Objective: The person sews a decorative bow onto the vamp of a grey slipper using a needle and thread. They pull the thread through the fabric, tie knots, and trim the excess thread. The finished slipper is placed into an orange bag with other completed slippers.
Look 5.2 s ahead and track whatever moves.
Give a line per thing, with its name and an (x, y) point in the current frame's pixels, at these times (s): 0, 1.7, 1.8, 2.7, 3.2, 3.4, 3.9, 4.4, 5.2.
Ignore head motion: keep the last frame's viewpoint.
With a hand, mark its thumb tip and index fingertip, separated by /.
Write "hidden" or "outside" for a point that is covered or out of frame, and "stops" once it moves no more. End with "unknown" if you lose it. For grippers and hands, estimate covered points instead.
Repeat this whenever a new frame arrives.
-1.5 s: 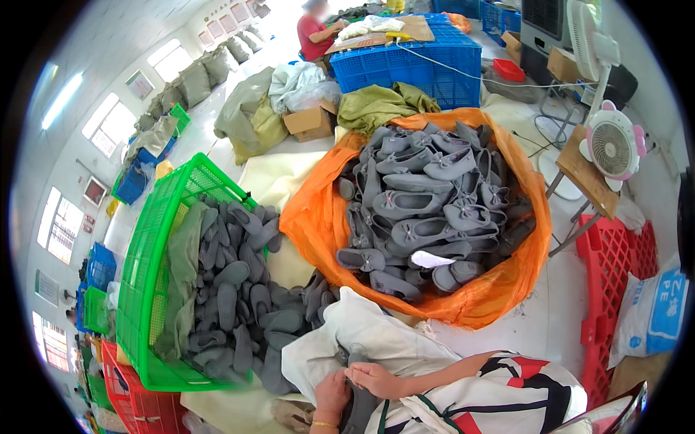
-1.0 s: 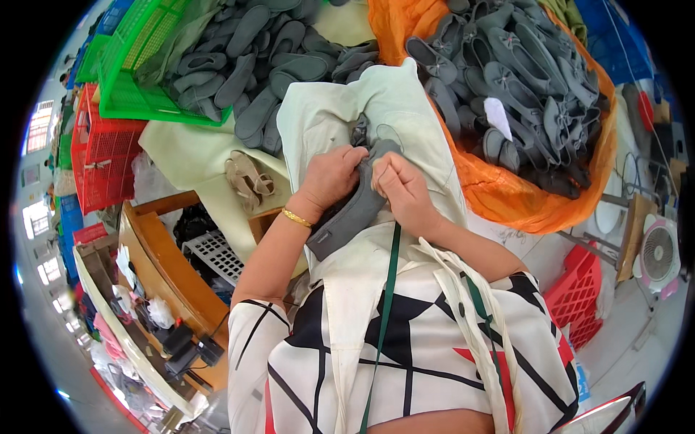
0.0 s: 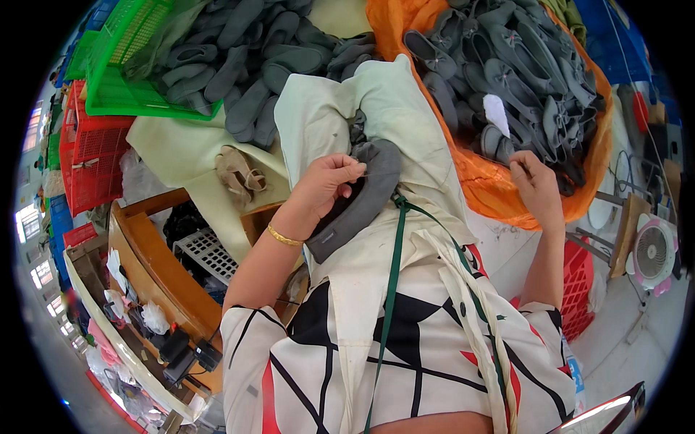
grey slipper with bow: (359, 203) (359, 197) (361, 200) (357, 199) (344, 195) (348, 193) (345, 193) (347, 194) (344, 206)
needle and thread: (478, 165) hidden hidden hidden (449, 153) (449, 147) (421, 131) (422, 137) (423, 151)
left hand: (361, 164)/(358, 170) (360, 169)/(354, 159) (363, 173)/(359, 164) (359, 159)/(351, 162) (342, 158)/(333, 164) (348, 157)/(339, 163) (345, 157)/(337, 161) (355, 160)/(345, 155) (352, 172)/(349, 179)
right hand: (510, 166)/(513, 165) (594, 133)/(589, 134) (578, 126)/(585, 134) (505, 123)/(502, 111) (394, 164)/(399, 158) (397, 165)/(402, 161) (391, 166)/(397, 161) (393, 167)/(398, 164) (366, 197)/(375, 193)

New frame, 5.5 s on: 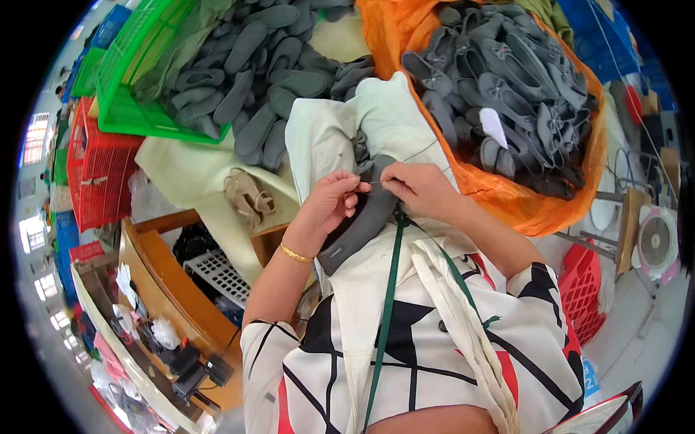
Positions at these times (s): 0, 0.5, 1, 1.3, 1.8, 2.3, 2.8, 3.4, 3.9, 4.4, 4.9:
needle and thread: (375, 183) (359, 180) (392, 158) (463, 132) (482, 141) hidden hidden (401, 128) (404, 137) (408, 132) (409, 130)
small metal thread snips: hidden hidden hidden hidden hidden hidden hidden hidden (408, 195) (395, 176) (388, 176)
left hand: (354, 180)/(353, 184) (353, 180)/(354, 185) (361, 187)/(359, 187) (364, 185)/(362, 183) (366, 185)/(365, 182) (364, 178)/(360, 178) (369, 173)/(364, 177) (361, 172)/(361, 177) stops
right hand: (389, 187)/(385, 181) (377, 179)/(377, 179) (405, 130)/(400, 136) (591, 71)/(589, 76) (619, 96)/(617, 100) (626, 84)/(621, 77) (634, 65)/(629, 54) (394, 175)/(393, 169) (414, 214)/(419, 200) (387, 185)/(395, 175) (385, 182)/(393, 175)

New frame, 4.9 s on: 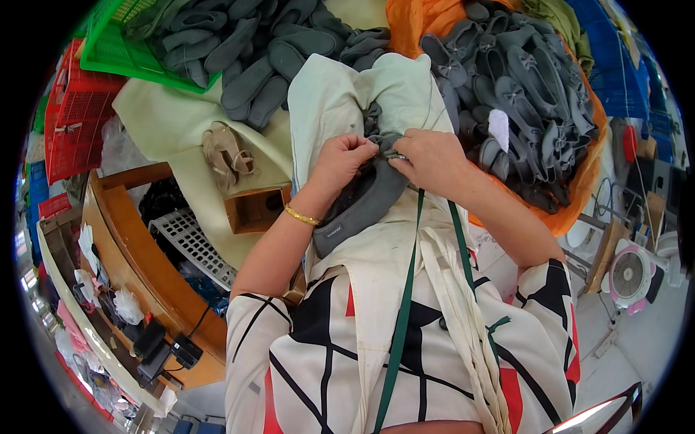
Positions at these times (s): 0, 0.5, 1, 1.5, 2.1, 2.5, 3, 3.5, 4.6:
grey slipper with bow: (364, 199) (364, 198) (361, 198) (373, 163) (344, 176) (343, 183) (337, 159) (528, 65) (519, 92)
needle and thread: (432, 114) (433, 116) (422, 121) (469, 136) (446, 135) (446, 132) (439, 129) hidden hidden
small metal thread snips: (394, 155) (391, 155) (388, 176) (385, 198) stops
left hand: (376, 145)/(377, 150) (375, 145)/(376, 150) (378, 172)/(375, 177) (381, 187)/(373, 183) (375, 195)/(376, 181) (377, 203)/(378, 191) (384, 200)/(374, 192) (330, 115)/(310, 93) (339, 115)/(336, 108)
right hand: (398, 163)/(407, 157) (396, 169)/(403, 157) (416, 168)/(417, 163) (491, 148)/(486, 141) (405, 183)/(421, 183) (404, 180)/(416, 170) (403, 176)/(410, 170) (573, 109)/(555, 100) (437, 108)/(437, 108)

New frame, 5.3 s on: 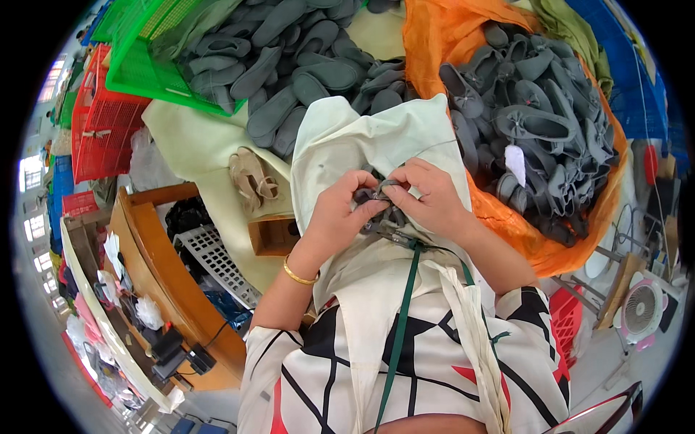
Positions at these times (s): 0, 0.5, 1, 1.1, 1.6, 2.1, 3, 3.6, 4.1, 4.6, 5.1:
needle and thread: (418, 153) (416, 178) (425, 190) (424, 190) (425, 186) (421, 187) hidden hidden hidden (437, 198) (434, 197)
grey fabric bow: (375, 196) (363, 224) (366, 238) (366, 237) (366, 238) (366, 242) (371, 229) (376, 231) (366, 225) (355, 235) (360, 228)
left hand: (382, 205)/(377, 187) (355, 228)/(356, 215) (355, 239)/(360, 228) (357, 240)/(361, 228) (359, 240)/(363, 230) (362, 246)/(363, 237) (370, 238)/(366, 222) (373, 242)/(376, 234) (363, 227)/(367, 219) (362, 236)/(358, 229) (361, 230)/(361, 225)
right hand: (389, 194)/(392, 183) (391, 211)/(390, 200) (392, 236)/(383, 231) (391, 235)/(382, 230) (389, 236)/(378, 233) (381, 239)/(378, 238) (384, 227)/(381, 230) (377, 238)/(368, 218) (371, 227)/(360, 209) (359, 268)/(358, 270) (372, 232)/(377, 228)

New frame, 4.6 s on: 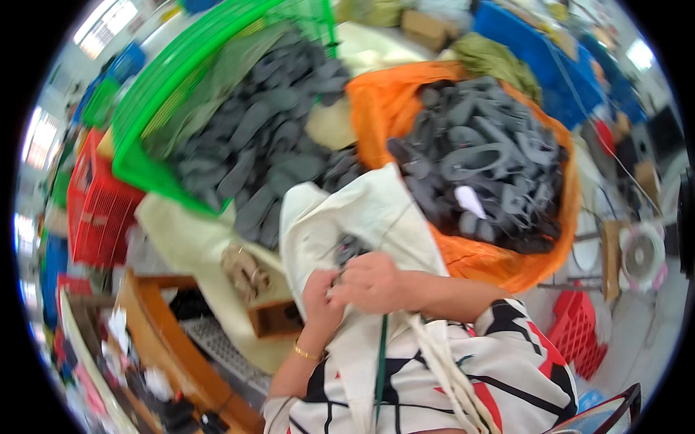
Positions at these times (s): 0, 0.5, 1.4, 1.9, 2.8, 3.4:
needle and thread: (387, 230) (385, 231) (408, 234) (416, 241) (387, 210) (384, 209)
grey fabric bow: (338, 282) (339, 278) (322, 271) (327, 254) (389, 196) (382, 194)
plain grey slipper: hidden hidden hidden hidden (339, 191) (315, 159)
left hand: (344, 283)/(340, 278) (341, 276)/(340, 271) (318, 273)/(317, 264) (332, 253)/(333, 249) (333, 195)/(336, 205) (308, 160)/(307, 158)
right hand: (343, 297)/(341, 295) (348, 270)/(350, 265) (514, 183)/(517, 185) (513, 199)/(515, 193) (391, 201)/(394, 193) (385, 200)/(386, 192)

